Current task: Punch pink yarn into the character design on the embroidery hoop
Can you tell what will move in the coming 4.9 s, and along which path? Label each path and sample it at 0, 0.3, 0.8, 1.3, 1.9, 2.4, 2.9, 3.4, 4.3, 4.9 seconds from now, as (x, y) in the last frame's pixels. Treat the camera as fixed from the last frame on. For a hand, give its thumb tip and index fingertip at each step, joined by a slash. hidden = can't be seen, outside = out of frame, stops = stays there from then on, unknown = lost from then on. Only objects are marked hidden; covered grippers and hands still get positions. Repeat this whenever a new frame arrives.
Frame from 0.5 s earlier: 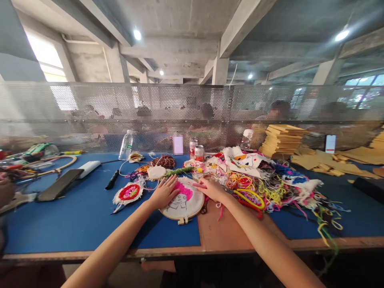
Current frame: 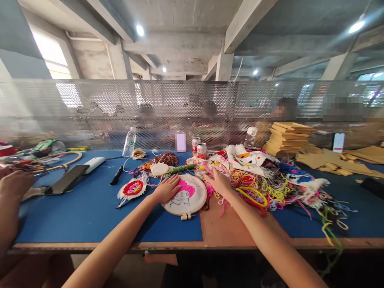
embroidery hoop with pink-haired character: (184, 195) (184, 196) (182, 201) (178, 203) (177, 205) (172, 198) (173, 198) (173, 200) (171, 203) (171, 203)
pink yarn: (209, 189) (209, 189) (210, 187) (205, 192) (213, 175) (224, 173) (212, 181) (206, 186) (197, 186) (195, 183)
left hand: (180, 185)/(181, 176) (178, 184)/(180, 178) (169, 183)/(175, 178) (170, 181)/(172, 180) (168, 182)/(169, 180) (163, 175)/(165, 176) (167, 173)/(168, 174) (166, 174)/(169, 173) (195, 185)/(200, 179) (190, 183)/(192, 186)
right hand: (208, 175)/(210, 172) (218, 170)/(216, 168) (214, 173)/(211, 174) (211, 186)/(209, 186) (227, 160)/(228, 161) (240, 163)/(241, 155) (194, 180)/(192, 171) (201, 174)/(207, 182) (196, 184)/(194, 183) (201, 181)/(195, 181)

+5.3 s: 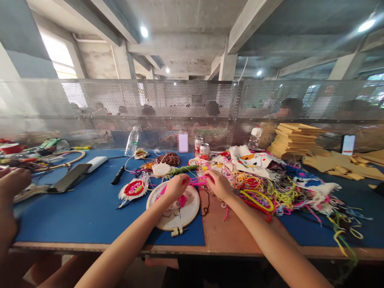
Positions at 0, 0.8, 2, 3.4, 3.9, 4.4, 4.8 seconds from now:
pink yarn: (199, 182) (194, 183) (205, 169) (190, 183) (193, 181) (195, 178) (187, 179)
left hand: (188, 180)/(190, 183) (190, 181)/(188, 187) (135, 159)/(140, 159) (184, 181)/(184, 191) (178, 171)/(180, 170) unknown
right hand: (208, 177)/(203, 177) (195, 189)/(192, 181) (240, 162)/(239, 162) (190, 178)/(194, 185) unknown

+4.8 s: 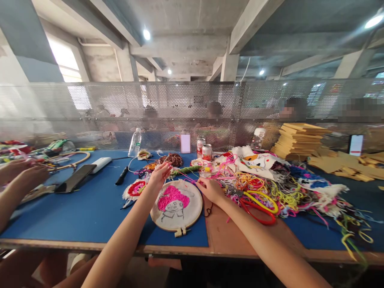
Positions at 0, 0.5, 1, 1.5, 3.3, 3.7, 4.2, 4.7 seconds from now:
left hand: (169, 165)/(168, 162) (165, 161)/(165, 164) (168, 159)/(166, 163) (170, 164)/(171, 162) (185, 172)/(187, 170) (194, 180)/(196, 187) (180, 166)/(182, 169) (176, 177)/(186, 171)

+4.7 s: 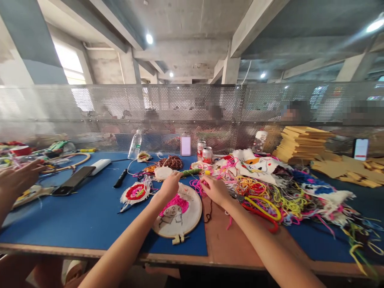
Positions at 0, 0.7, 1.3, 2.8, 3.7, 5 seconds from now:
left hand: (176, 180)/(186, 174) (192, 186)/(194, 186) (193, 188)/(195, 190) (189, 184)/(190, 187) (184, 178)/(188, 180) (192, 181)/(192, 184)
right hand: (203, 182)/(201, 184) (198, 185)/(197, 185) (196, 187)/(196, 188) (213, 172)/(211, 173) (200, 182)/(196, 182) (203, 174)/(192, 178)

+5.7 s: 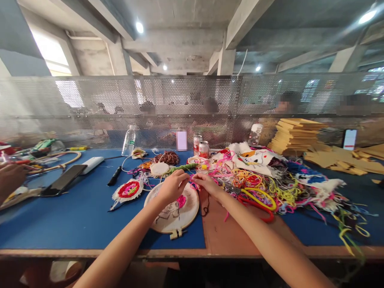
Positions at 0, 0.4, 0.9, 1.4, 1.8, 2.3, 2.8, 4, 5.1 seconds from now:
pink yarn: (194, 182) (194, 182) (195, 182) (195, 182) (194, 181) (194, 181) (192, 180) (194, 181) (168, 163)
left hand: (188, 179)/(190, 182) (186, 182)/(188, 187) (188, 182)/(190, 185) (185, 180)/(188, 184) (186, 179)/(189, 182) (186, 179)/(190, 184) (185, 179)/(187, 181) (187, 181)/(190, 185) (166, 139)/(163, 139)
right hand: (191, 179)/(191, 181) (193, 179)/(195, 181) (195, 179)/(196, 182) (195, 179)/(196, 183) (195, 178)/(197, 183) (195, 177)/(196, 181) (192, 184)/(194, 188) (196, 179)/(197, 184) (167, 188)/(164, 184)

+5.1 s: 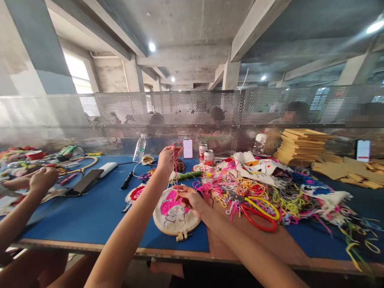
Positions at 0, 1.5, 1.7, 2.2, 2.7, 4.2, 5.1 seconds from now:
pink yarn: (176, 170) (181, 176) (181, 176) (200, 186) (202, 187) (240, 164) (208, 184)
left hand: (175, 148)/(173, 148) (169, 146)/(168, 146) (168, 148)/(166, 147) (170, 153)/(169, 153) (175, 167)/(175, 167) (228, 177)/(227, 180) (168, 162)/(171, 160)
right hand: (175, 192)/(173, 189) (191, 200)/(189, 199) (189, 199)/(189, 199) (207, 183)/(203, 186) (215, 185)/(211, 186) (247, 164)/(242, 163) (224, 180)/(221, 182)

